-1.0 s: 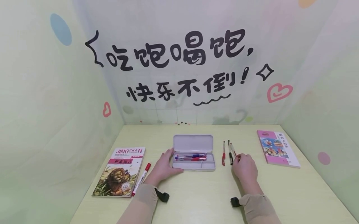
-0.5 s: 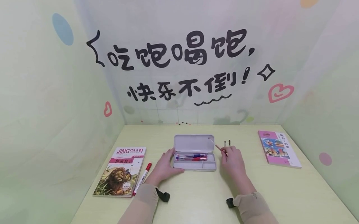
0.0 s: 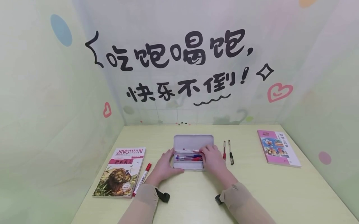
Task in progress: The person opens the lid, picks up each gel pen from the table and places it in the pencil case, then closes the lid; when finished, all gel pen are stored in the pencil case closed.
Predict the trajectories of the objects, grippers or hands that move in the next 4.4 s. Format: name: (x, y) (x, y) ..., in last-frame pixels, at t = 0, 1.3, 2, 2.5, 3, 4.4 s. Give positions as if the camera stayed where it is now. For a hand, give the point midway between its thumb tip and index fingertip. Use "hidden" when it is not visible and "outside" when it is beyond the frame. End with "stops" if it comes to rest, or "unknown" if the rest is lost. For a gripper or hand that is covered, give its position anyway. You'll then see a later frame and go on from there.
black gel pen: (231, 152) (231, 152) (231, 152) (232, 150) (234, 151) (224, 142)
right hand: (202, 154) (197, 154) (225, 149) (233, 153) (239, 158) (230, 149)

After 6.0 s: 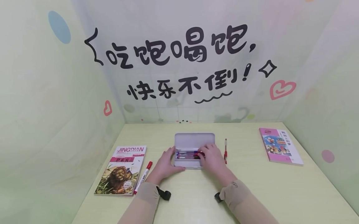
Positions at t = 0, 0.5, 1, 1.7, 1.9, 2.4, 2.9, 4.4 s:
red gel pen: (225, 151) (226, 150) (226, 149) (226, 148) (226, 149) (228, 145) (221, 135) (190, 152)
right hand: (200, 154) (219, 146) (228, 151) (231, 156) (231, 156) (233, 151) (226, 142) (198, 155)

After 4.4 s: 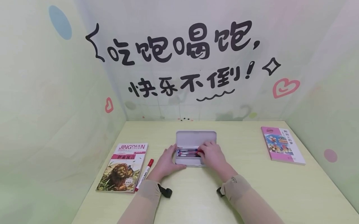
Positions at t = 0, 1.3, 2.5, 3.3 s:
pale lilac pencil case with hinged lid: (196, 149) (196, 149) (196, 155) (196, 156)
right hand: (199, 153) (210, 129) (211, 148) (211, 165)

